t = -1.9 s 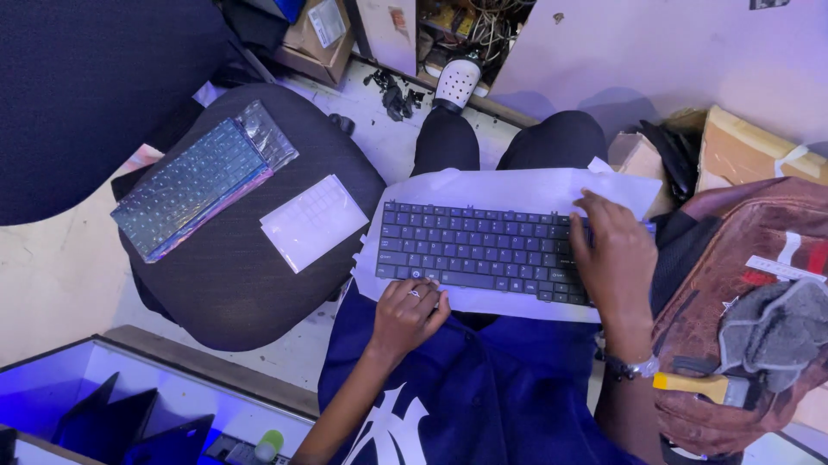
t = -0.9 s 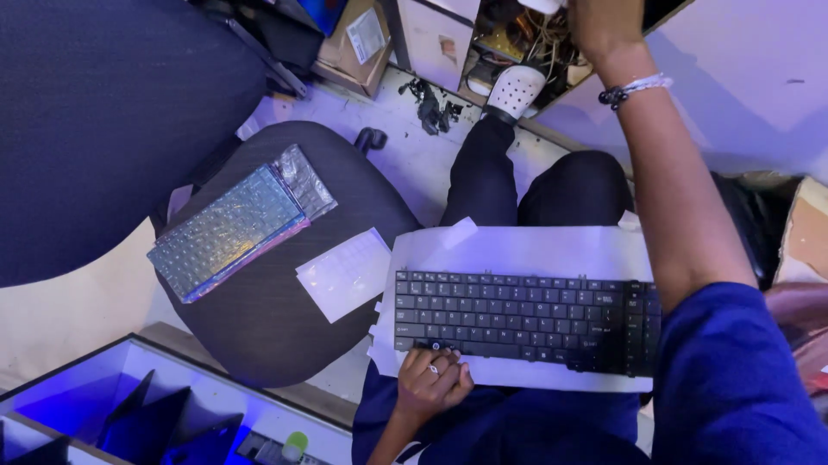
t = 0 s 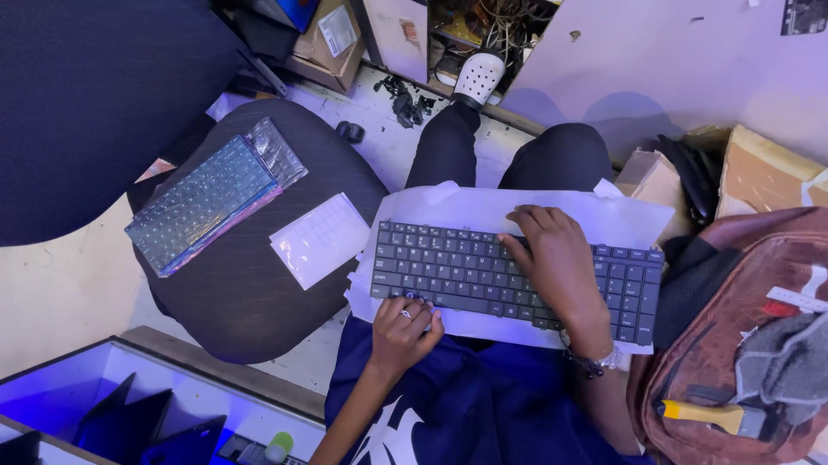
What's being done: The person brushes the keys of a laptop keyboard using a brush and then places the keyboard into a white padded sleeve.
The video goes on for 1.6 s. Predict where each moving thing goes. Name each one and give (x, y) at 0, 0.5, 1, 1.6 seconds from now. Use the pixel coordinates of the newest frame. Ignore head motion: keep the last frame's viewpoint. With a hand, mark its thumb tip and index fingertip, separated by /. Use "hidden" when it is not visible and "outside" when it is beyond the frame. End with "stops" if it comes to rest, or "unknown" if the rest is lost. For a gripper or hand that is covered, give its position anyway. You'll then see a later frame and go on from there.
right hand: (503, 236)/(507, 218) (619, 206)/(627, 180) (595, 192)/(610, 190) (607, 193)/(609, 185)

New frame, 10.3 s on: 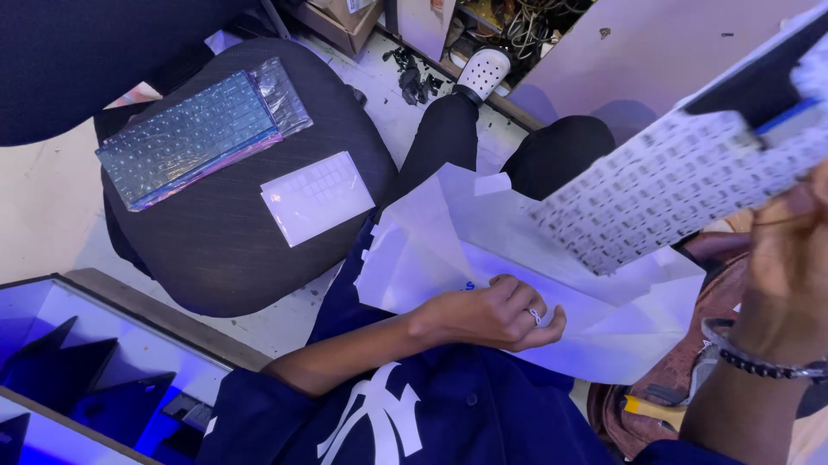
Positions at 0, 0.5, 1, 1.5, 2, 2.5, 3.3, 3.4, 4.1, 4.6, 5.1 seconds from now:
black laptop keyboard with silver back: (705, 168) (632, 137) (545, 198) (528, 288) (510, 299) (509, 298) (514, 295) (513, 295) (510, 289) stops
white padded sleeve: (524, 278) (532, 291) (540, 288) (548, 270) (525, 277) (528, 279) (522, 279) (520, 280) (520, 272) (518, 261) (534, 292)
left hand: (532, 305)/(554, 309) (495, 260)/(505, 275) (413, 188)/(410, 190) (435, 187)/(428, 177) (439, 181)/(426, 176) (452, 220)/(457, 194) (412, 226)/(406, 206) (412, 225)/(402, 206) (408, 210)/(386, 189) (407, 210)/(405, 193) (378, 235)/(363, 216)
right hand: (801, 170)/(784, 147) (692, 175)/(682, 157) (626, 229)/(609, 215) (614, 264)/(567, 268) (585, 278)/(557, 285) (654, 266)/(654, 251) (647, 312)/(642, 299) (646, 311)/(640, 298) (674, 289)/(670, 291) (675, 285)/(685, 286) (771, 366)/(769, 381)

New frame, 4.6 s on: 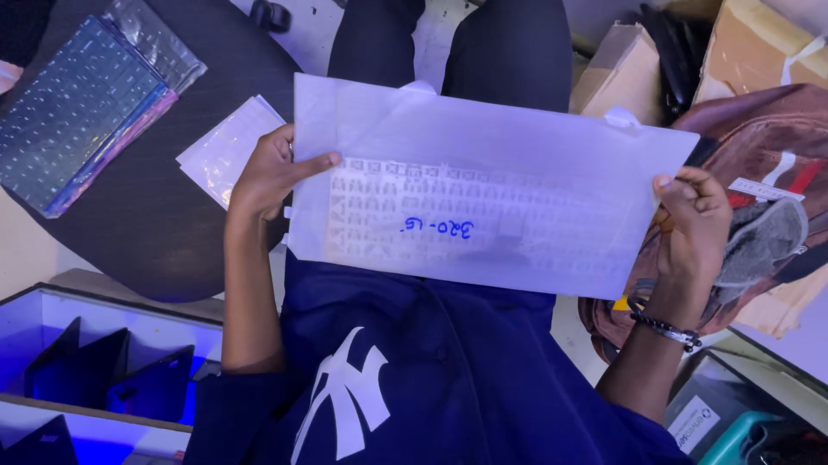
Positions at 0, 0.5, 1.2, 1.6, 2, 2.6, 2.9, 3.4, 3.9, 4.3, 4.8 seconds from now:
black laptop keyboard with silver back: (472, 226) (469, 225) (464, 223) (437, 228) (453, 215) (449, 217) (450, 214) (455, 222) (457, 221) (459, 223) (468, 237)
white padded sleeve: (479, 190) (495, 226) (471, 194) (487, 179) (491, 179) (488, 174) (493, 174) (501, 179) (507, 181) (508, 189) (514, 189)
left hand: (338, 159)/(334, 138) (286, 210)/(263, 191) (351, 137)/(318, 95) (362, 119)/(338, 73) (357, 117)/(342, 82) (336, 197)/(310, 167) (335, 201)/(318, 183) (335, 207)/(335, 203) (336, 206)/(337, 202) (349, 215)/(351, 204) (365, 220)/(365, 212)
right hand: (662, 179)/(674, 178) (769, 248)/(766, 266) (647, 185)/(702, 158) (365, 161)/(370, 162) (338, 145)/(341, 143) (327, 121)/(301, 95) (344, 111)/(316, 97) (362, 126)/(346, 128) (368, 107)/(368, 123) (382, 108)/(378, 123) (409, 149)/(404, 163)

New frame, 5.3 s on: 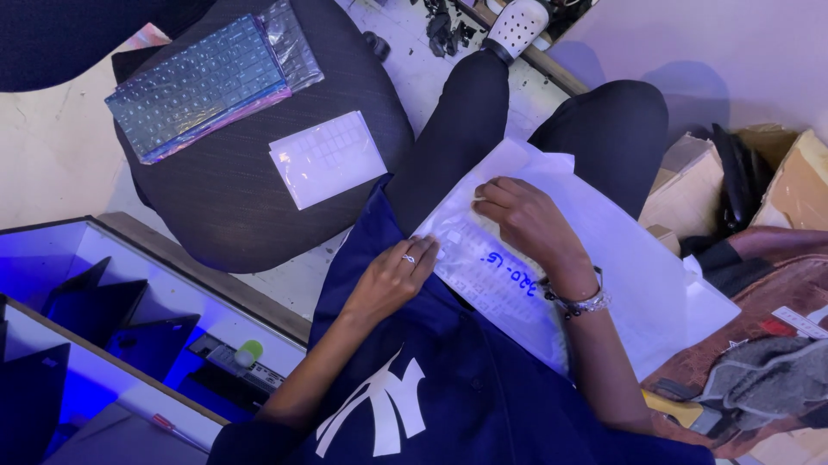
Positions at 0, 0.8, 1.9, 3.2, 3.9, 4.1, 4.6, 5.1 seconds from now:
left hand: (430, 256)/(436, 244) (438, 279)/(444, 254) (468, 262)/(466, 239) (437, 264)/(450, 244) (355, 162)/(341, 150) (355, 162)/(343, 153) (353, 163)/(346, 160) (350, 164)/(324, 146)
right hand: (499, 211)/(482, 211) (499, 208)/(475, 216) (498, 214)/(479, 220) (496, 213)/(494, 234) stops

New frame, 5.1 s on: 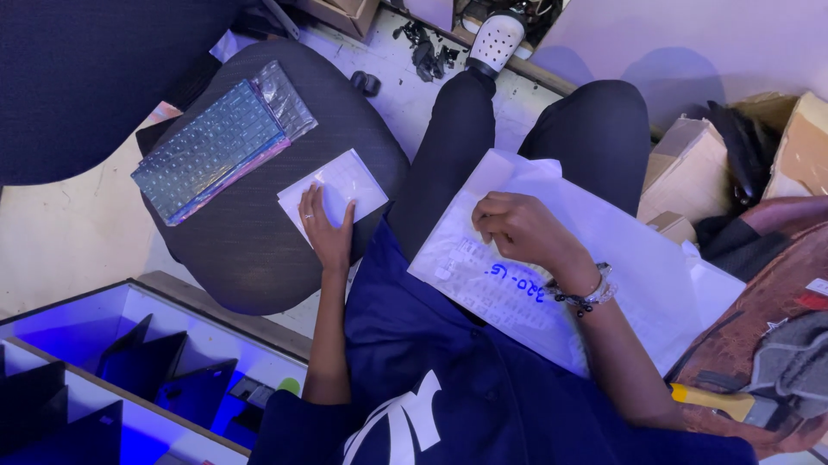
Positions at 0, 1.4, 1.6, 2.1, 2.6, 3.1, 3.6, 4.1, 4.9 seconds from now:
left hand: (352, 200)/(325, 187) (346, 197)/(334, 197) (346, 197)/(336, 199) (332, 202)/(331, 201) (378, 197)/(376, 197) (471, 212)/(470, 206) (465, 211)/(451, 184) (477, 222)/(452, 185) (476, 233)/(452, 189)
right hand: (486, 221)/(492, 244) (491, 218)/(491, 243) (490, 217)/(491, 243) (485, 218)/(487, 240) (475, 218)/(466, 218) (479, 214)/(475, 208) (476, 220)/(478, 217) (484, 243)/(496, 238) (481, 238)/(492, 242)

